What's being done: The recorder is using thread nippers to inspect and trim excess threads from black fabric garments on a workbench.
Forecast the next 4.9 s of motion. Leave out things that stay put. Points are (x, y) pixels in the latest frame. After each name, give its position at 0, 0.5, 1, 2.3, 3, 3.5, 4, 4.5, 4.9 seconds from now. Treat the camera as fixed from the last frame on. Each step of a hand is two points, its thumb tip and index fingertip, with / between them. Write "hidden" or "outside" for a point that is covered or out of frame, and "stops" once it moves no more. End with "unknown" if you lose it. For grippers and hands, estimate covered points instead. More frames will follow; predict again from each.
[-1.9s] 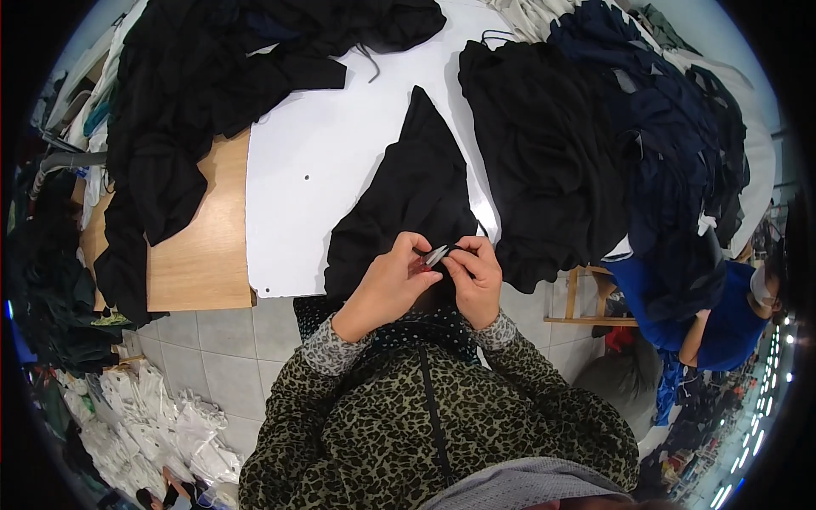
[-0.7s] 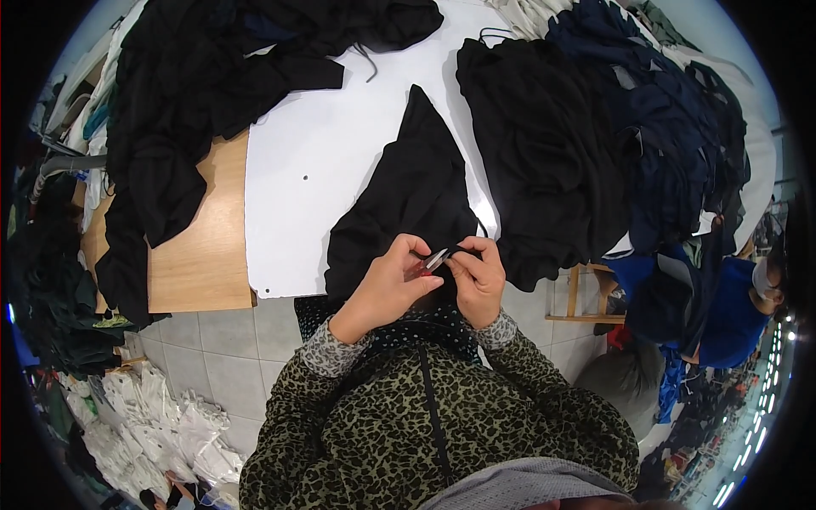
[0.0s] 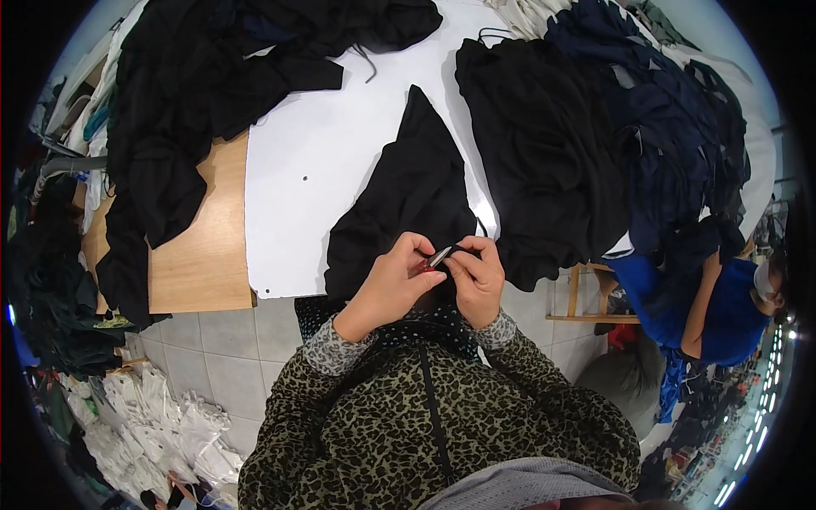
red-handled thread nippers: (433, 260) (430, 261) (437, 262) (406, 275) (405, 270) (401, 286) (394, 273) (401, 279) (401, 278)
left hand: (441, 275)/(427, 252) (443, 277)/(425, 250) (447, 279)/(429, 252) (406, 264)/(406, 253) (401, 262)/(404, 251) (394, 273)/(402, 262) (384, 264)/(391, 249) (392, 267)/(401, 257) unknown
right hand: (447, 261)/(451, 253) (452, 259)/(455, 252) (453, 260)/(455, 253) (454, 268)/(455, 261) (455, 264)/(450, 254) (444, 258)/(432, 262) (453, 250)/(446, 248) (436, 252)/(439, 243) (441, 254)/(438, 250)

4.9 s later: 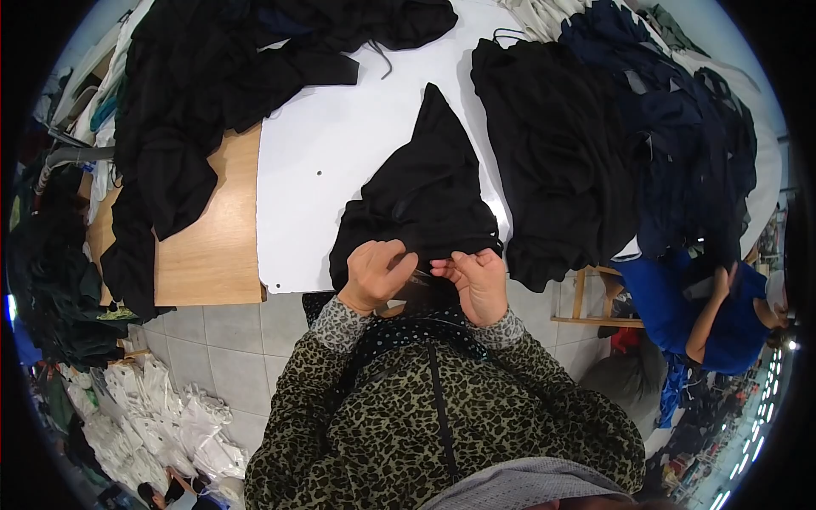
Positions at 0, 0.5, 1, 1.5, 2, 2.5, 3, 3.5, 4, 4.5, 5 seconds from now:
red-handled thread nippers: (414, 277) (414, 276) (412, 274) (409, 272) (420, 274) (421, 263) (418, 256) (413, 254) (427, 256) (438, 259) (429, 248)
right hand: (454, 253)/(452, 249) (454, 254)/(454, 254) (464, 248)/(456, 249) (481, 241)/(476, 241) (465, 246)/(468, 239) (463, 249)/(464, 233) (462, 252)/(458, 240) (463, 254)/(460, 240) (468, 248)/(474, 253) (468, 249)/(476, 252) (470, 251)/(465, 239)

